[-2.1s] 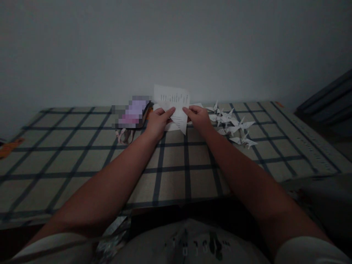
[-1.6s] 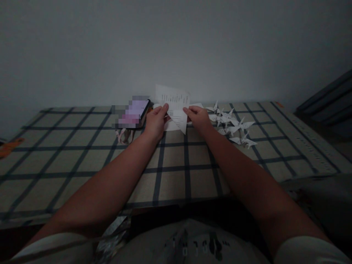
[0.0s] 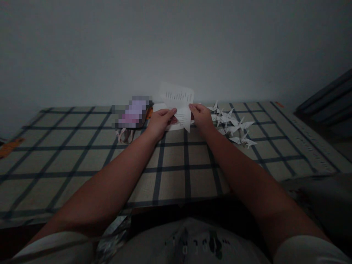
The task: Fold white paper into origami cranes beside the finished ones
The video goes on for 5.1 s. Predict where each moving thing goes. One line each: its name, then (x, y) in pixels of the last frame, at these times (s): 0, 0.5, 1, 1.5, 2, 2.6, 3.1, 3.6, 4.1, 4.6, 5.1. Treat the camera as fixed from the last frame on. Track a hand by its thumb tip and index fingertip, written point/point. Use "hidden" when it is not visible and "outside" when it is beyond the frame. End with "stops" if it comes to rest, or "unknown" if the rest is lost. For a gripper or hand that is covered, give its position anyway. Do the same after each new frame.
white printed paper sheet: (179, 103) (179, 101) (177, 96) (176, 92) (178, 88) (182, 85) (182, 85) (175, 98) (176, 103) (176, 106) (176, 99)
left hand: (177, 108)/(176, 115) (178, 109)/(175, 117) (179, 109)/(177, 116) (181, 113)/(178, 119) (184, 116)/(180, 120) (185, 118)/(182, 121) (187, 123)/(180, 120) (176, 108)/(174, 116) (172, 105)/(169, 111) (166, 101)/(163, 106) (163, 97)/(160, 103)
right hand: (188, 104)/(187, 109) (188, 103)/(187, 109) (184, 106)/(185, 112) (182, 109)/(184, 114) (184, 108)/(186, 113) (186, 105)/(187, 111) (186, 106)/(187, 111) (180, 108)/(182, 113) (186, 108)/(187, 113) (187, 108)/(192, 115) (188, 102)/(188, 104)

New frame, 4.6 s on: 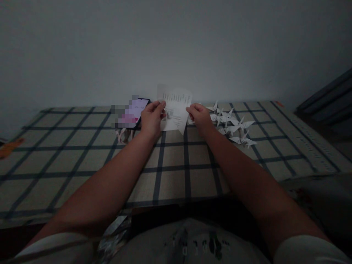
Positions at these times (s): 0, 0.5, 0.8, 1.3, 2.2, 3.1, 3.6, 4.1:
white printed paper sheet: (175, 106) (175, 99) (176, 103) (182, 103) (184, 98) (177, 104) (177, 107) (177, 108)
left hand: (166, 101)/(163, 106) (163, 97)/(159, 103) (165, 105)/(160, 101) (172, 114)/(171, 103) (178, 112)/(176, 114) unknown
right hand: (187, 108)/(192, 114) (187, 102)/(187, 104) (191, 100)/(189, 99) (193, 102)/(193, 102) (190, 100)/(195, 88) (181, 107)/(184, 111) (183, 106)/(184, 110) (185, 103)/(185, 109)

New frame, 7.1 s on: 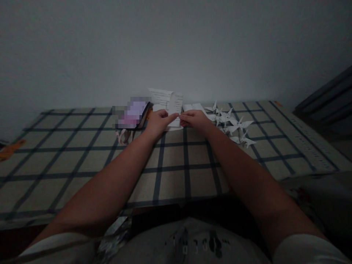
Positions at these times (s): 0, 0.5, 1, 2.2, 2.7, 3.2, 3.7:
white printed paper sheet: (169, 102) (166, 101) (164, 100) (173, 111) stops
right hand: (178, 116)/(179, 120) (177, 118)/(178, 120) (177, 123)/(177, 117) (183, 110)/(184, 110) (182, 108)/(184, 110) (185, 104)/(186, 106) (183, 106)/(186, 112)

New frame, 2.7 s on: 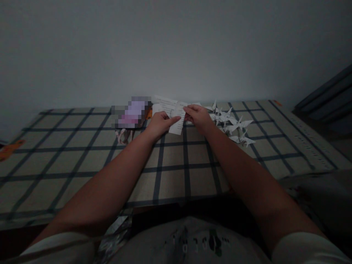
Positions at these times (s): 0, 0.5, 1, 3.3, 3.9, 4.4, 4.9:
white printed paper sheet: (173, 111) (174, 112) (174, 112) (175, 104) (175, 105) (172, 103) (175, 104)
right hand: (182, 107)/(184, 110) (185, 103)/(185, 106) (183, 105)/(186, 111) (179, 113)/(181, 117) (184, 108)/(186, 110) (181, 110)/(181, 112) (179, 118)/(181, 122)

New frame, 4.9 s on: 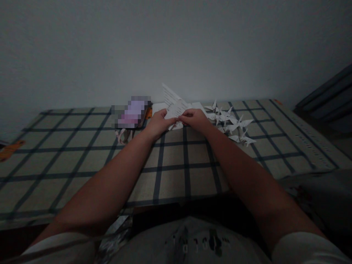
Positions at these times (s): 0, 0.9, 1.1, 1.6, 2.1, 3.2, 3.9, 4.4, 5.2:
white printed paper sheet: (175, 103) (174, 103) (175, 104) (179, 101) (185, 98) (180, 98) (175, 112) (174, 113) (171, 115)
left hand: (179, 120)/(176, 115) (179, 120)/(177, 114) (179, 120)/(177, 115) (178, 120)/(176, 111) (179, 118)/(178, 113) (166, 108)/(169, 105) (176, 113)/(173, 110) (177, 115)/(177, 110) (174, 108)/(174, 105)
right hand: (178, 118)/(181, 122) (184, 108)/(185, 111) (179, 115)/(182, 118) (183, 110)/(186, 115) (188, 106)/(191, 110) (186, 105)/(188, 109) (179, 109)/(187, 112) (182, 105)/(188, 113) unknown

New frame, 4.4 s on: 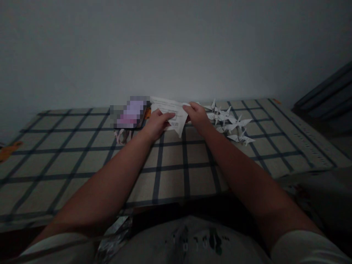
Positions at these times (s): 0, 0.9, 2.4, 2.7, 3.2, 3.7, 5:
white printed paper sheet: (173, 113) (171, 115) (168, 111) (171, 111) (169, 111) (164, 107) (167, 102)
left hand: (176, 115)/(176, 110) (173, 108)/(173, 105) (169, 104)/(168, 101) (175, 112)/(171, 104) (174, 110)/(168, 99) (172, 107)/(167, 99) (175, 110)/(173, 110)

